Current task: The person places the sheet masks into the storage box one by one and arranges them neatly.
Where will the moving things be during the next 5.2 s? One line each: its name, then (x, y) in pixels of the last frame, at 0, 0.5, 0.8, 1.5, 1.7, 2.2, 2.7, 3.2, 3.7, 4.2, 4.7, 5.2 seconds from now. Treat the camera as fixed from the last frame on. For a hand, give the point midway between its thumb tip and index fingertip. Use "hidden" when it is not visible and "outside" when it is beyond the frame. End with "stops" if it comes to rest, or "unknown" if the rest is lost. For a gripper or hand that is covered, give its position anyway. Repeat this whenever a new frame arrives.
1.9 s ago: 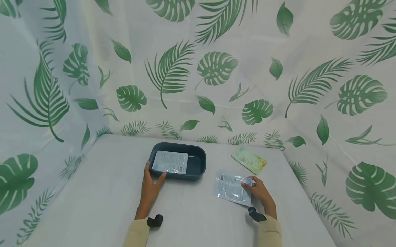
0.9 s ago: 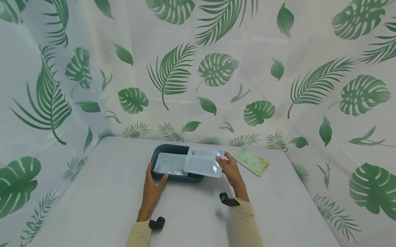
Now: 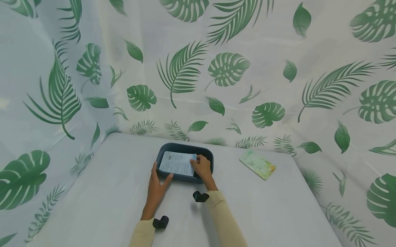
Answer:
right hand: (200, 158) (201, 159) (201, 159) (207, 155) (215, 157) (232, 170) (230, 172) (232, 171) (241, 171) (255, 172) (273, 177) (264, 174)

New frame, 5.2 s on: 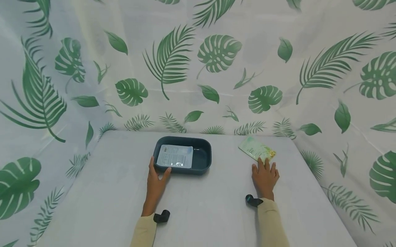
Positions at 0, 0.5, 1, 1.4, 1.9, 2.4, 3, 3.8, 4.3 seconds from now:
green and yellow sheet mask packet: (257, 150) (258, 153) (257, 154) (257, 154) (256, 156) (254, 156) (254, 159) stops
right hand: (263, 161) (266, 167) (270, 163) (273, 164) (274, 164) (276, 164) stops

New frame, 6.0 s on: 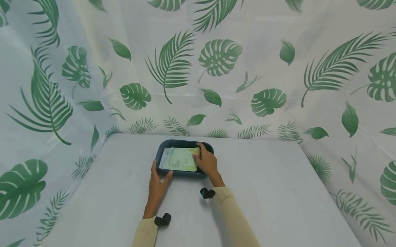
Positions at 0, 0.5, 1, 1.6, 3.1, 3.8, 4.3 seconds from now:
green and yellow sheet mask packet: (183, 159) (180, 160) (177, 160) stops
right hand: (201, 148) (198, 155) (198, 157) (200, 157) (198, 157) (200, 150) (201, 150)

